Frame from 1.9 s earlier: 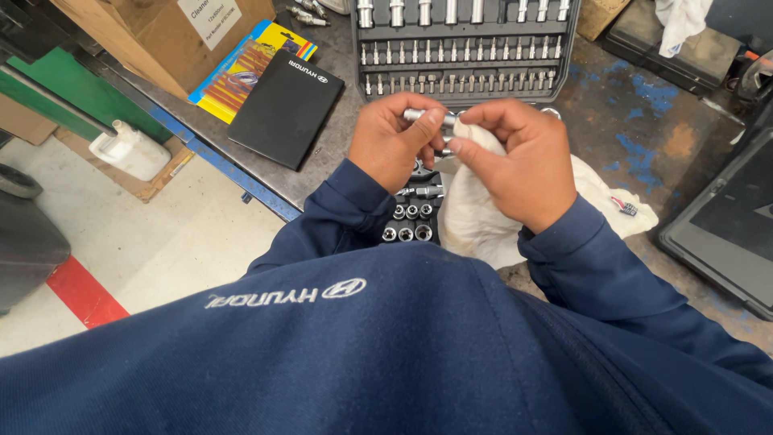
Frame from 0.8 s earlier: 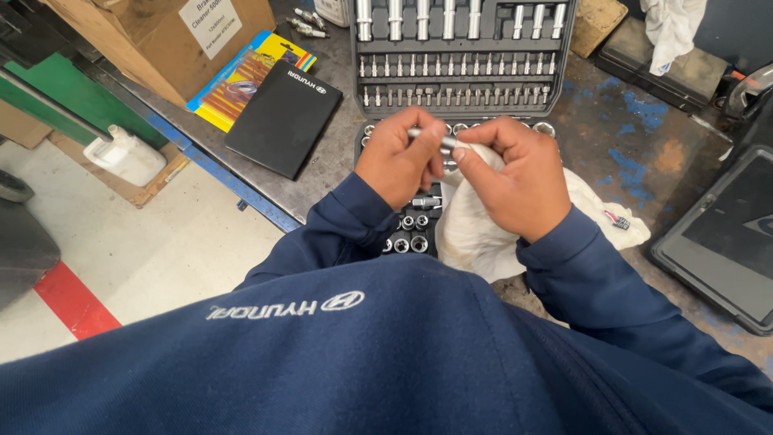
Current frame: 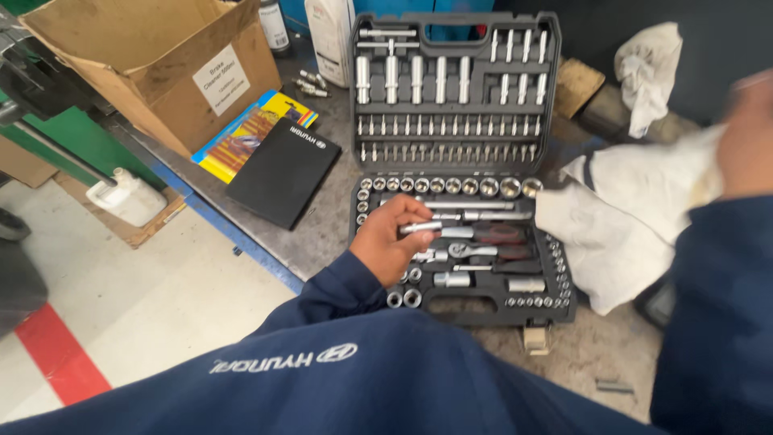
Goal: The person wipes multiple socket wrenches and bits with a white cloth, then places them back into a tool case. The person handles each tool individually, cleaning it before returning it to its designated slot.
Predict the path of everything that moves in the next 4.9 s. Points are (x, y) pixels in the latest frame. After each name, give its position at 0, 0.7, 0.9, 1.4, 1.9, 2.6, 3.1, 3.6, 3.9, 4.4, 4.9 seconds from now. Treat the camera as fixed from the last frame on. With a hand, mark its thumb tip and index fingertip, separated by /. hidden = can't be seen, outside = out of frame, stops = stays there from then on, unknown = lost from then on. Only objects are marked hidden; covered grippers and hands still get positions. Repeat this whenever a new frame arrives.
white wiping cloth: (628, 217) (559, 231) stops
chrome deep socket: (420, 227) (431, 198) (439, 196) (496, 133) (481, 94) stops
chrome deep socket: (504, 89) (504, 89) (504, 89) (504, 89) hidden hidden hidden (491, 100) (491, 102) (498, 94) (493, 110)
left hand: (430, 235)/(429, 219) (434, 211)/(432, 188) (434, 210)/(433, 195) (422, 245)/(420, 239) (419, 241)/(419, 237) (418, 242)/(419, 239) (418, 240)/(419, 236) (417, 244)/(418, 241) (417, 244)/(418, 242) (418, 246)/(419, 243) (421, 250)/(421, 249)
right hand: (707, 43)/(725, 22) (452, 202)/(445, 191) (460, 191)/(454, 186) (496, 126)/(507, 121) (481, 95)/(483, 78) (477, 100)/(487, 94) (483, 100)/(489, 99) (488, 87)/(502, 94) (492, 93)/(505, 95) (499, 96)/(506, 97) (496, 113)/(501, 112)

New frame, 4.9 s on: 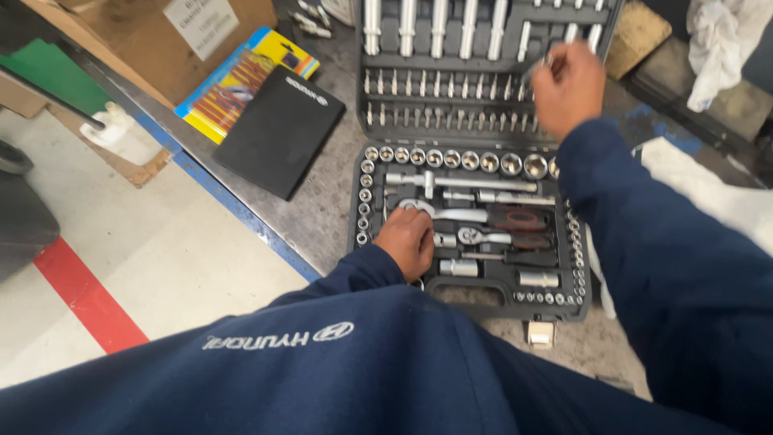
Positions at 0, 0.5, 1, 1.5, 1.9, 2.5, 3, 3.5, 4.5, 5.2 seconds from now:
white wiping cloth: (700, 199) (700, 199) (700, 199) (698, 228) (703, 233) (667, 271) (568, 342) (561, 328) (513, 329) (550, 334)
chrome deep socket: (537, 66) (451, 219) (447, 240) (440, 244) (432, 252) (429, 259) hidden hidden (476, 259) (467, 259)
left hand: (429, 235)/(428, 233) (444, 226)/(443, 206) (451, 230)/(460, 204) (455, 217)/(466, 186) (452, 224)/(457, 194) (447, 215)/(444, 192) (479, 232)/(492, 218) (470, 215)/(483, 202) (482, 218)/(479, 197) (477, 218)/(473, 207)
right hand: (540, 64)/(547, 63) (453, 212)/(455, 207) (566, 192)/(569, 189) (590, 219)/(590, 212) (583, 204)/(596, 173) (745, 231)/(744, 227) (473, 228)/(479, 207) (465, 216)/(476, 207) (509, 207)/(517, 198) (479, 230)/(484, 208)

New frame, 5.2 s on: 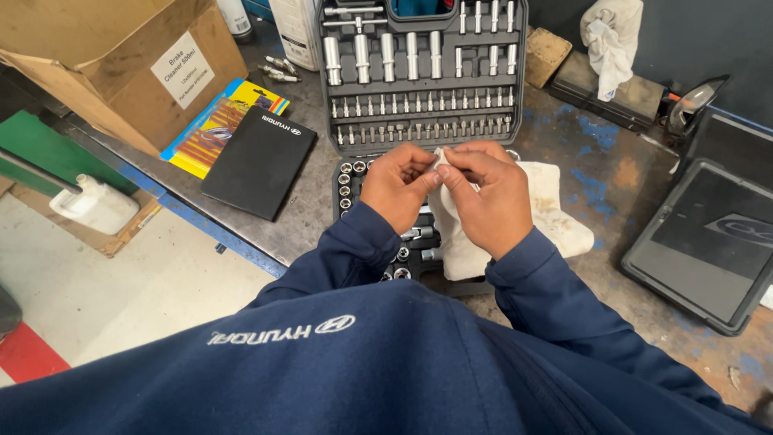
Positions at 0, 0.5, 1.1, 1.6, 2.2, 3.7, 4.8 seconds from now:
white wiping cloth: (507, 224) (504, 225) (496, 223) (509, 220) (512, 225) (519, 163) (519, 163)
chrome deep socket: (435, 160) (433, 166) (425, 163) (413, 151) (417, 154) (424, 148) (458, 118)
left hand: (442, 172)/(438, 165) (439, 179)/(437, 170) (423, 165)/(424, 141) (405, 145)/(416, 139) (414, 152)/(421, 140) (421, 166)/(421, 165) (419, 220)/(415, 198)
right hand: (444, 170)/(445, 153) (448, 167)/(450, 162) (461, 157)/(460, 145) (452, 166)/(451, 158) (442, 168)/(443, 164) (422, 183)/(422, 145) (454, 134)/(458, 112)

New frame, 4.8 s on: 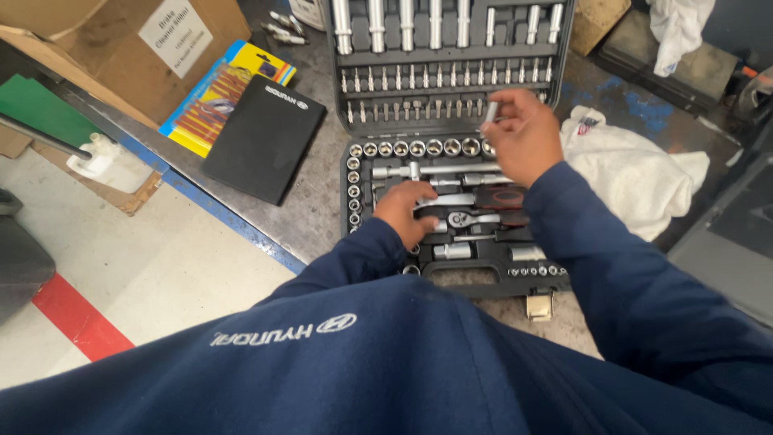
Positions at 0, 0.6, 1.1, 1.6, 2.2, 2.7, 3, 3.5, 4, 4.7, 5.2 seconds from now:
white wiping cloth: (630, 175) (630, 175) (630, 175) (630, 175) (630, 175) (630, 175) (630, 175) (630, 175) (630, 175) (630, 175) (663, 203)
chrome deep socket: (490, 115) (516, 42) (512, 35) stops
chrome deep socket: (533, 24) hidden hidden hidden (539, 29) (544, 13) (537, 25) (533, 36) (536, 36) (437, 195) (421, 193)
left hand: (437, 221)/(434, 197) (435, 233)/(435, 204) (434, 230)/(435, 202) (434, 225)/(434, 198) (435, 230)/(436, 203) (432, 226)/(433, 199) (432, 225)/(433, 199) (434, 232)/(433, 206) (434, 232)/(433, 206) (435, 205)/(444, 185) (423, 195)/(422, 174)
right hand: (485, 127)/(492, 101) (518, 48)/(525, 32) (513, 42)/(516, 24) (511, 43)/(526, 22) (532, 30)/(545, 35) (539, 21)/(539, 17) (540, 20)/(548, 17) (534, 34)/(543, 25) (538, 32)/(545, 22) (489, 187)/(492, 174) (615, 169)/(620, 163)

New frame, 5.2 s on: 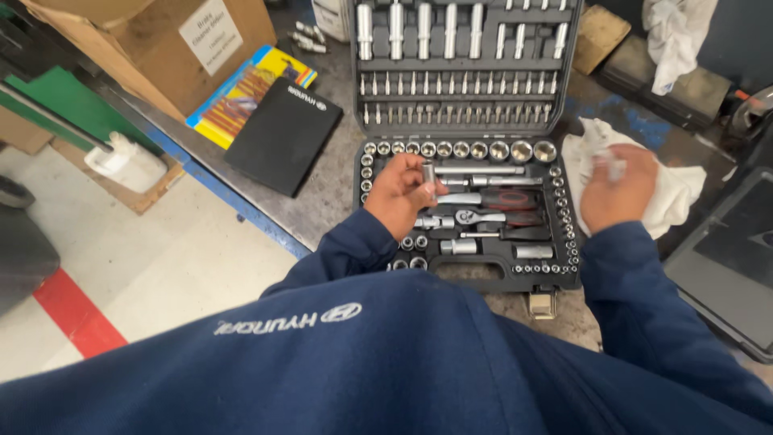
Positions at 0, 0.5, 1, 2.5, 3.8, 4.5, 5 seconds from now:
white wiping cloth: (646, 179) (596, 226) (591, 231) (590, 231) (585, 227) (588, 228) (590, 218)
chrome deep socket: (429, 179) (471, 182) (468, 191) (461, 180) (462, 181) (456, 184) (463, 192)
left hand: (429, 185)/(428, 166) (469, 197)/(479, 173) (472, 201)/(477, 184) (447, 172)/(453, 181) (452, 175)/(458, 171) (453, 182)/(456, 174) (463, 200)/(464, 187)
right hand: (603, 162)/(608, 156) (499, 187)/(495, 168) (488, 177)/(488, 163) (486, 197)/(479, 180) (475, 196)/(484, 177) (488, 195)/(481, 176) (489, 199)/(490, 195)

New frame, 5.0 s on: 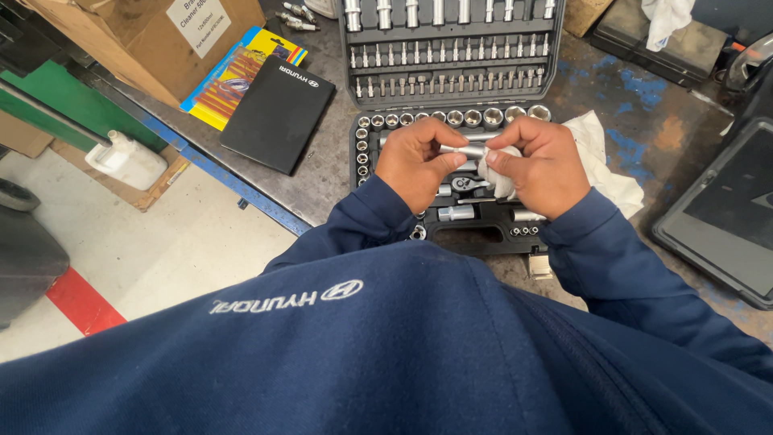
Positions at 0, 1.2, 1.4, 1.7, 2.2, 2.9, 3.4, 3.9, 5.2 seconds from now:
white wiping cloth: (594, 169) (588, 163) (588, 139) (579, 124) (579, 124) (579, 124) (579, 124) (579, 124) (692, 109)
chrome deep socket: (463, 150) (456, 151) (439, 145) (452, 125) (522, 25) (516, 11) (527, 12) (527, 12) hidden
chrome deep socket: (550, 8) (550, 8) (550, 8) (550, 8) (550, 8) (550, 8) (550, 8) hidden (421, 128)
left hand: (463, 160)/(463, 147) (457, 157)/(457, 147) (441, 153)/(437, 140) (442, 128)/(438, 129) (443, 166)/(430, 149) (447, 158)/(435, 145) (452, 159)/(440, 145) (450, 163)/(439, 150) (421, 133)/(425, 114)
right hand: (490, 158)/(491, 154) (491, 158)/(491, 153) (630, 80)/(632, 75) (533, 100)/(535, 79) (531, 20)/(544, 22) (520, 15)/(528, 14) (545, 26)/(558, 13) (557, 9)/(564, 10) outside/(772, 60)

